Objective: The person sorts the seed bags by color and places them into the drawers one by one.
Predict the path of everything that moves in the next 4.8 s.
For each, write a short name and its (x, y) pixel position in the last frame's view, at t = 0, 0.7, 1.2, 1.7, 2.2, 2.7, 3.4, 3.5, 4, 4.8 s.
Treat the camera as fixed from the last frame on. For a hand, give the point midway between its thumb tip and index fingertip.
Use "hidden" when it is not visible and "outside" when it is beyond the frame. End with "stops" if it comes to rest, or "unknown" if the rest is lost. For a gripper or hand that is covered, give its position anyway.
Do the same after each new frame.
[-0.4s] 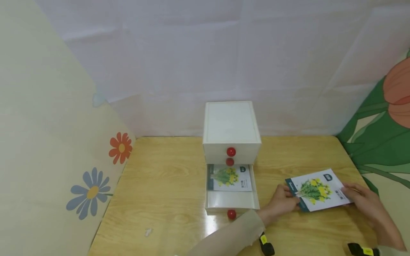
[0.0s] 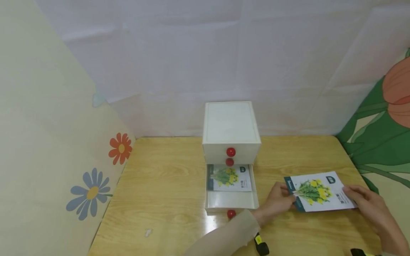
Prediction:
seed packet with yellow flowers: (320, 191) (316, 193) (308, 190) (296, 190) (283, 190) (273, 188) (262, 190) (260, 190) (255, 189) (242, 189)
left hand: (297, 195) (292, 194) (283, 191) (271, 187) (259, 187) (249, 185) (238, 188) (237, 188) (232, 189) (219, 189)
right hand: (353, 187) (345, 188) (337, 187) (324, 190) (312, 191) (301, 194) (289, 194) (288, 194) (282, 192) (270, 202)

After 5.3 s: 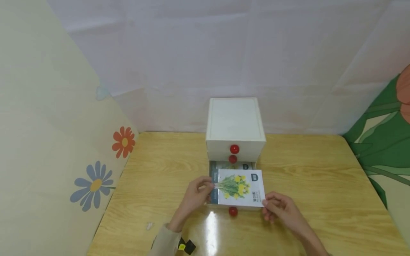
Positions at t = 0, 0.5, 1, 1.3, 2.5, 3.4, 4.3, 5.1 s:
left hand: (215, 185) (210, 193) (212, 195) (212, 193) (210, 195) (208, 192) (205, 151) (213, 134)
right hand: (265, 206) (261, 204) (261, 200) (260, 199) (260, 202) (263, 201) (247, 220) (234, 217)

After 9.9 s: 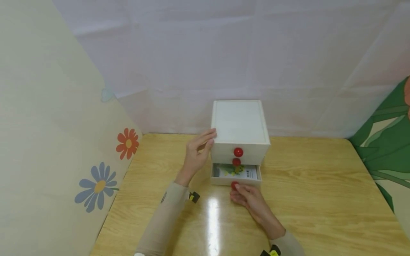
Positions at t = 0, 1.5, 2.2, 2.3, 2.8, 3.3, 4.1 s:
white drawer with red knob: (236, 179) (237, 172) (237, 169) stops
right hand: (236, 189) (237, 180) (237, 175) (237, 175) stops

